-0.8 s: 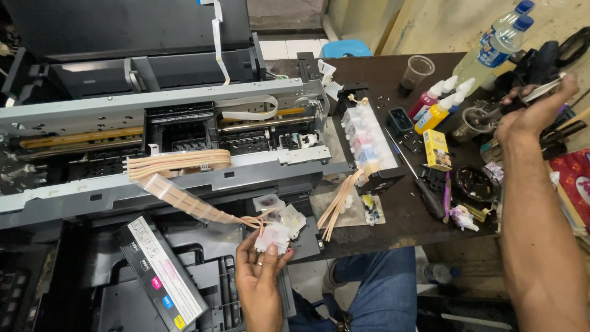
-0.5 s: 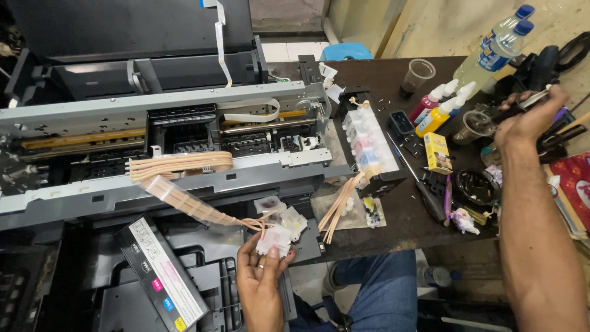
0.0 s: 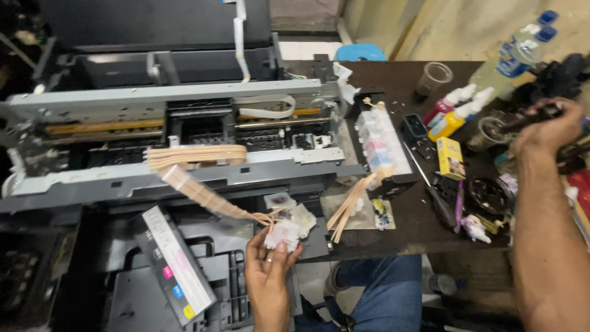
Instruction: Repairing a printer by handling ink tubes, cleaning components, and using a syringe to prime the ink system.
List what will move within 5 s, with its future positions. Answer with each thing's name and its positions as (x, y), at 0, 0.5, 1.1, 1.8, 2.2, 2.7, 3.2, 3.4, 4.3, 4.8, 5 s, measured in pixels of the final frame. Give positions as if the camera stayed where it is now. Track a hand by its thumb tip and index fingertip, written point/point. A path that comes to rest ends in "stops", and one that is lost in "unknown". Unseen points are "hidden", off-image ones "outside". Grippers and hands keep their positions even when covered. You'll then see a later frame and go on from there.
ink-stained syringe: (527, 121) (468, 157) (376, 213) (415, 227) (341, 255) (330, 255) (335, 255) (332, 255) (316, 269) stops

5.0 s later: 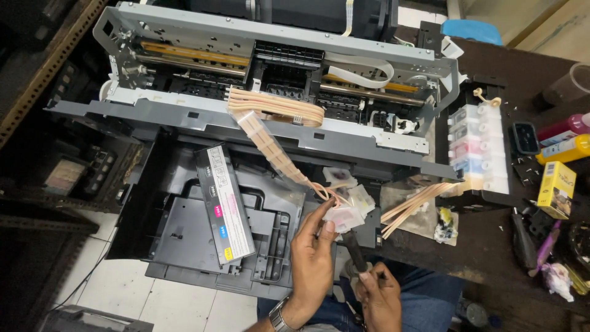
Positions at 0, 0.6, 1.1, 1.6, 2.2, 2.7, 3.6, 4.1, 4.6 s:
ink-stained syringe: (355, 253) (371, 263) (374, 263) (379, 264) (532, 258) outside hidden hidden (420, 250)
bunch of white ink dampers on tubes: (348, 209) (348, 209) (347, 210) (350, 209) (348, 207) (350, 209) (345, 199) (347, 200) (341, 198)
left hand: (331, 222)/(335, 201) (335, 220)/(332, 197) (337, 221)/(335, 201) (340, 221)/(337, 201) (338, 219)/(333, 199) (338, 221)/(332, 201) (328, 213)/(323, 186) (328, 218)/(320, 188) (317, 214)/(313, 184)
right hand: (362, 270)/(375, 286) (374, 278)/(377, 257) (378, 279)/(383, 267) (382, 289)/(391, 272) (515, 313)/(537, 286) outside unknown

